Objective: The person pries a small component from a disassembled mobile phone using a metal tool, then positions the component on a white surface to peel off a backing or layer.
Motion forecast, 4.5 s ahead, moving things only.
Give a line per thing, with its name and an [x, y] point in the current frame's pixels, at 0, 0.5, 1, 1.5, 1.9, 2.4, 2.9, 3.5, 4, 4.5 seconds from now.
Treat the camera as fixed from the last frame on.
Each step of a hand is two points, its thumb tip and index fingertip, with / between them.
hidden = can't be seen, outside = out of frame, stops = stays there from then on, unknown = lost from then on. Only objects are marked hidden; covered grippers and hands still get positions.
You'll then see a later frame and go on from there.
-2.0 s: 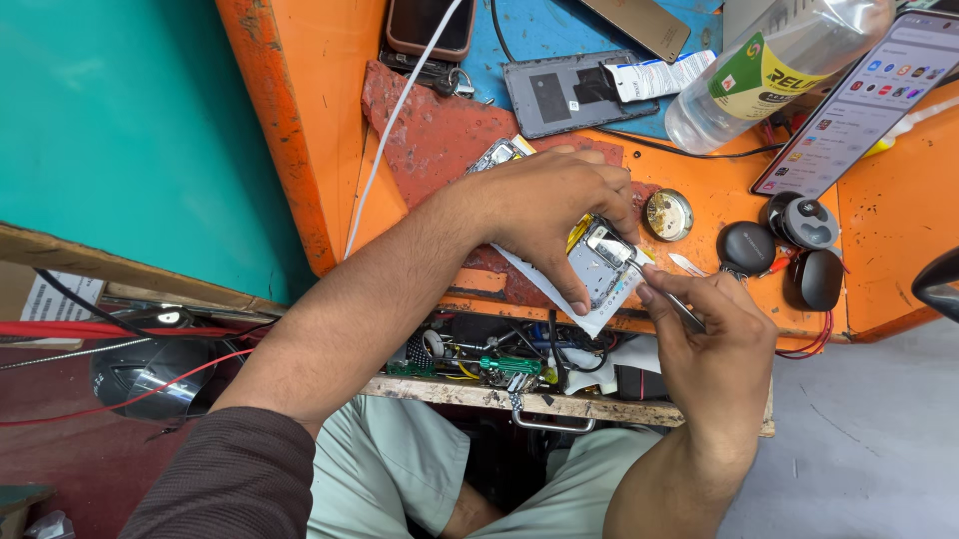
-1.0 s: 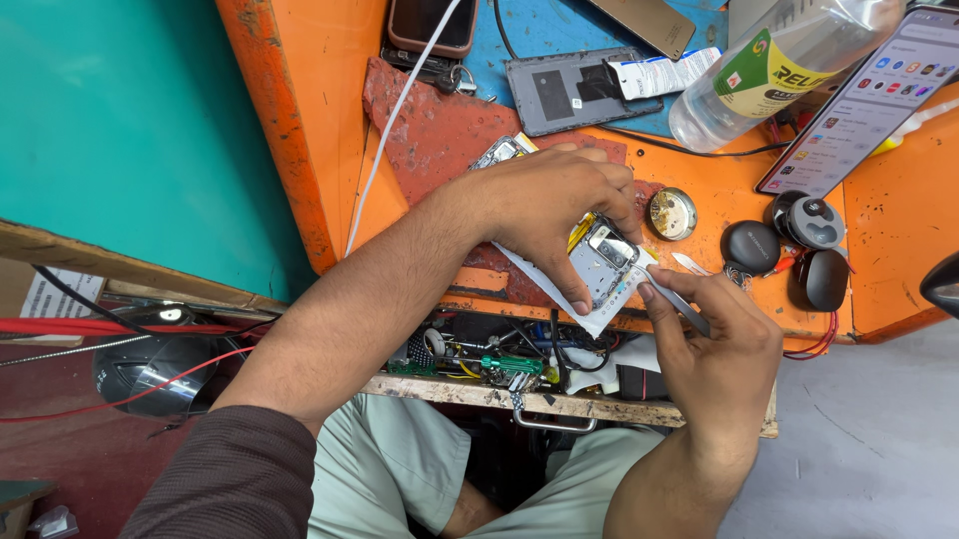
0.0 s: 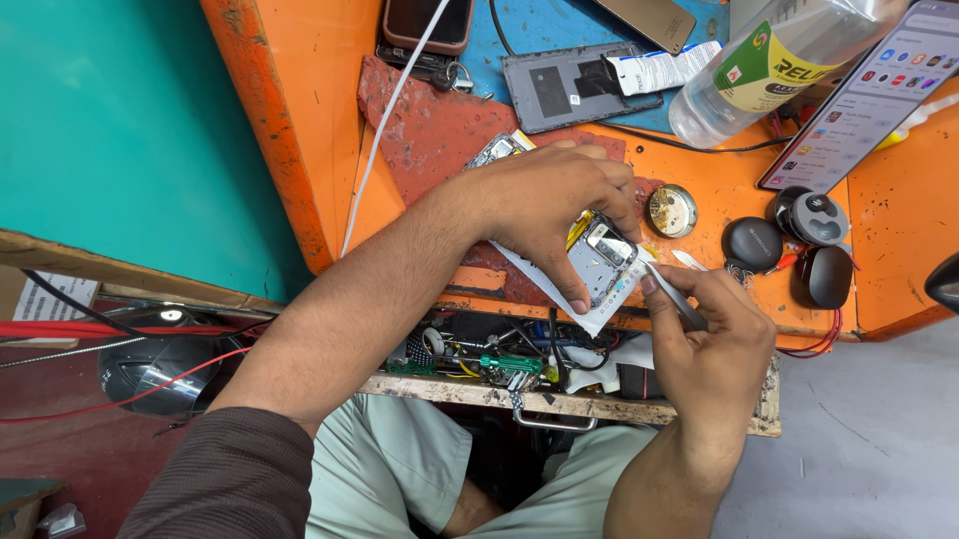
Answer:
metal tweezers: [674, 298] [676, 289] [674, 292] [671, 289] [674, 273] [664, 268] stops
right hand: [652, 280]/[664, 267] [650, 279]/[656, 265] [651, 276]/[661, 263] [638, 282]/[649, 263] [657, 271]/[664, 253] [649, 268]/[648, 254] [646, 270]/[642, 255] [640, 274]/[634, 258] [631, 276]/[631, 260] [630, 276]/[633, 263]

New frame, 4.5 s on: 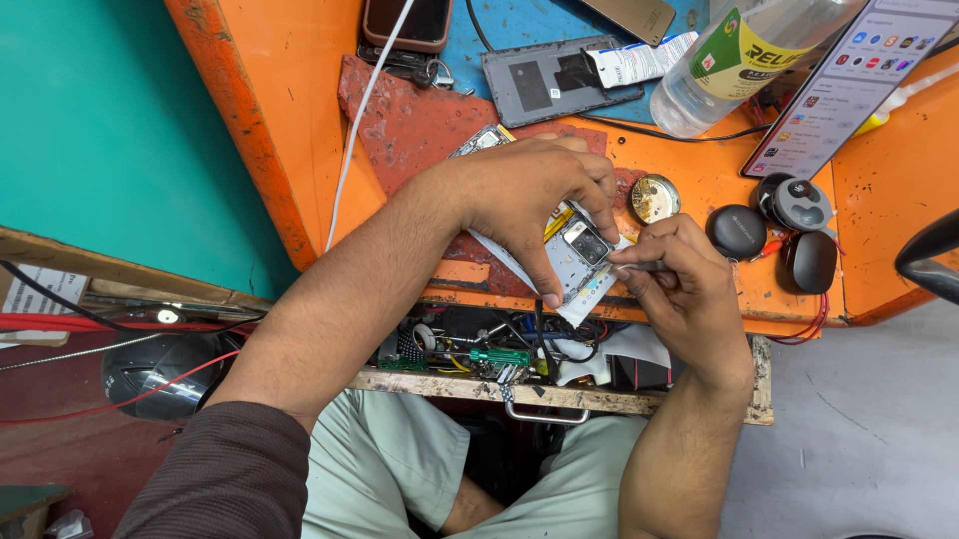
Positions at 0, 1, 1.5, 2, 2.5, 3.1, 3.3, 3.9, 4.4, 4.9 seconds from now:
metal tweezers: [644, 265] [610, 289] [601, 292] [626, 302] [668, 313] [677, 294] [653, 268] [640, 269] [653, 260] [649, 267]
right hand: [615, 271]/[617, 258] [617, 260]/[618, 222] [615, 261]/[627, 239] [613, 281]/[636, 254] [645, 297]/[647, 283] [647, 277]/[674, 256] [638, 267]/[648, 259] [621, 268]/[624, 266] [642, 254]/[644, 253] [634, 260]/[637, 264]

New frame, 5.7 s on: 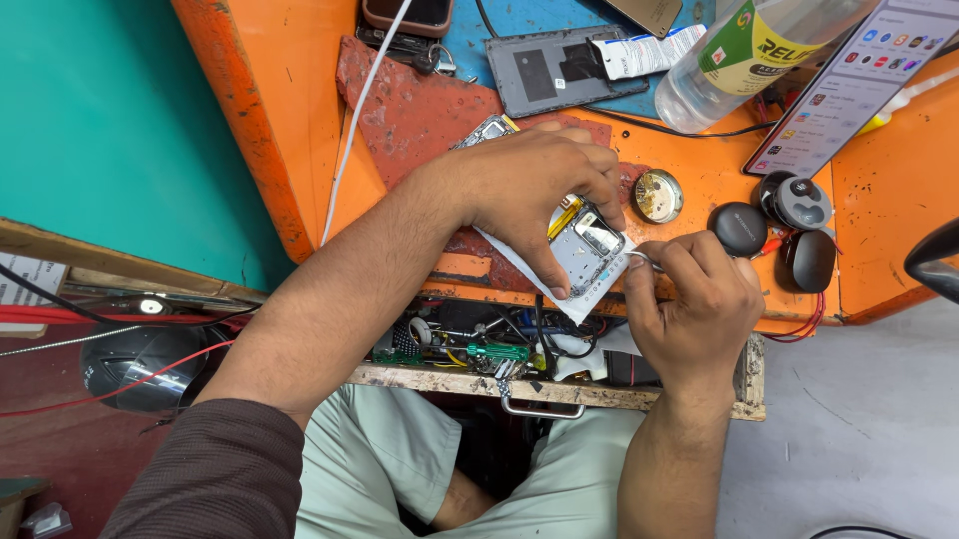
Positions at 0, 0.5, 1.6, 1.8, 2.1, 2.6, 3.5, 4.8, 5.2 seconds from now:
metal tweezers: [656, 264] [657, 251] [644, 326] [652, 322] [625, 324] [618, 324] [655, 265] [658, 277] [659, 280]
right hand: [635, 255]/[643, 256] [640, 247]/[646, 243] [612, 270]/[634, 248] [617, 266]/[653, 235] [617, 266]/[623, 246] [622, 280]/[617, 260] [636, 261]/[648, 256] [636, 268]/[647, 265] [640, 274]/[650, 265]

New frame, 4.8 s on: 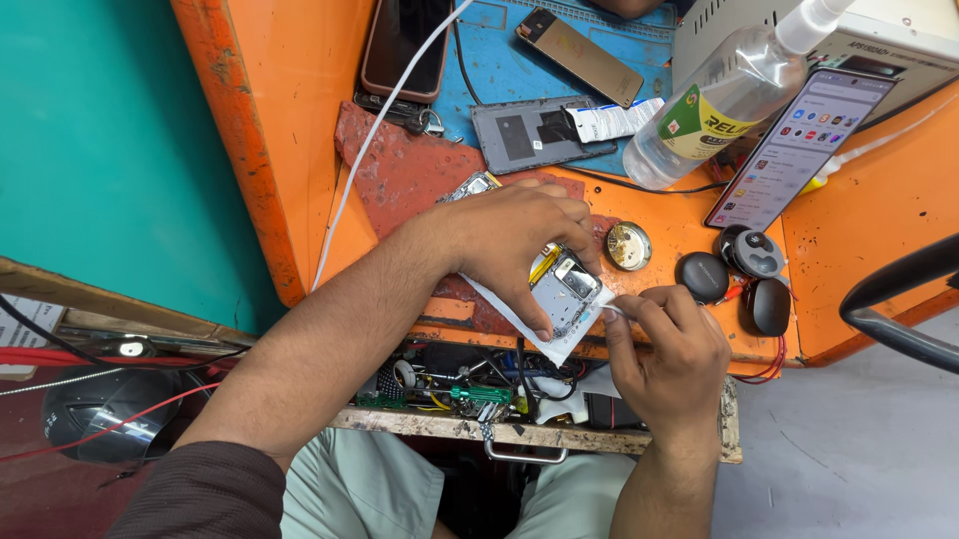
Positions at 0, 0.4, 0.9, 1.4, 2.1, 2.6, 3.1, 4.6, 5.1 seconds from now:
metal tweezers: [629, 316] [630, 319] [651, 323] [617, 309] [619, 325] [632, 320] [615, 313] [626, 320] [619, 321]
left hand: [533, 340]/[586, 272] [531, 340]/[583, 275] [544, 329]/[598, 257] [541, 330]/[591, 260] stops
right hand: [609, 309]/[619, 306] [612, 314]/[622, 306] [631, 322]/[643, 308] [602, 309]/[612, 304] [598, 300]/[604, 302] [606, 301]/[619, 298] [603, 306]/[611, 303] [600, 299]/[615, 303] [593, 299]/[606, 301]

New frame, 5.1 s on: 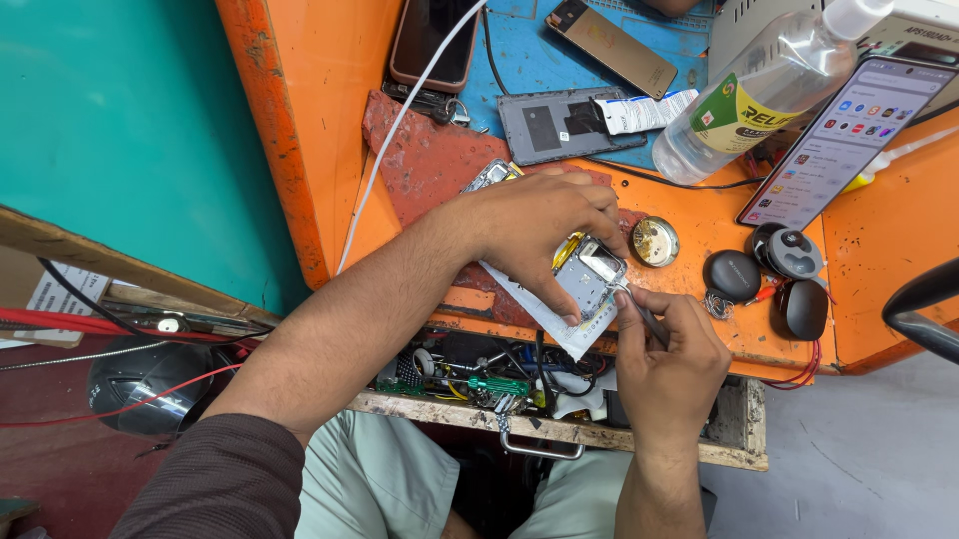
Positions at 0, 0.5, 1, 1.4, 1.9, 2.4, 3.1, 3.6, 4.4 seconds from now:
metal tweezers: [649, 319] [644, 316] [648, 325] [640, 313] [643, 314] [641, 322] [644, 326] [632, 314] [629, 315]
left hand: [561, 328]/[618, 257] [560, 327]/[619, 257] [560, 330]/[617, 259] [560, 330]/[617, 259] [564, 327]/[621, 257] [562, 329]/[620, 255] [564, 331]/[613, 291] stops
right hand: [622, 296]/[635, 298] [633, 320]/[629, 294] [627, 313]/[645, 318] [625, 310]/[632, 303] [626, 313]/[635, 299] [615, 311]/[632, 303] [626, 319]/[639, 306] [633, 316]/[632, 305] [623, 315]/[631, 309]

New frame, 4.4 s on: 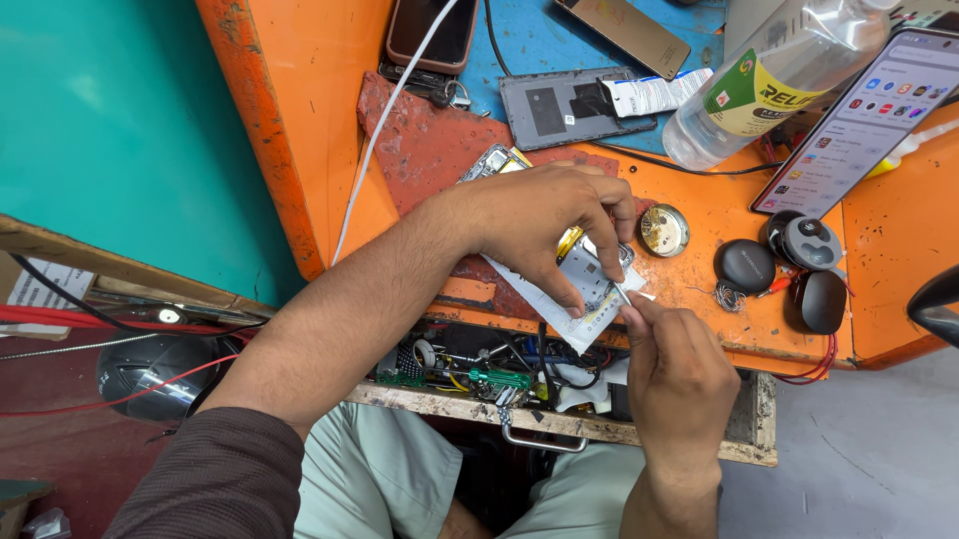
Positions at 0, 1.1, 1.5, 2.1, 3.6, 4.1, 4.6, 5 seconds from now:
metal tweezers: [634, 308] [638, 315] [640, 315] [643, 328] stops
right hand: [628, 308]/[636, 302] [628, 309]/[645, 295] [627, 309]/[638, 299] [610, 320]/[637, 310] [617, 317]/[643, 320] [627, 312]/[643, 309] [626, 316]/[635, 307] [624, 320]/[648, 328]

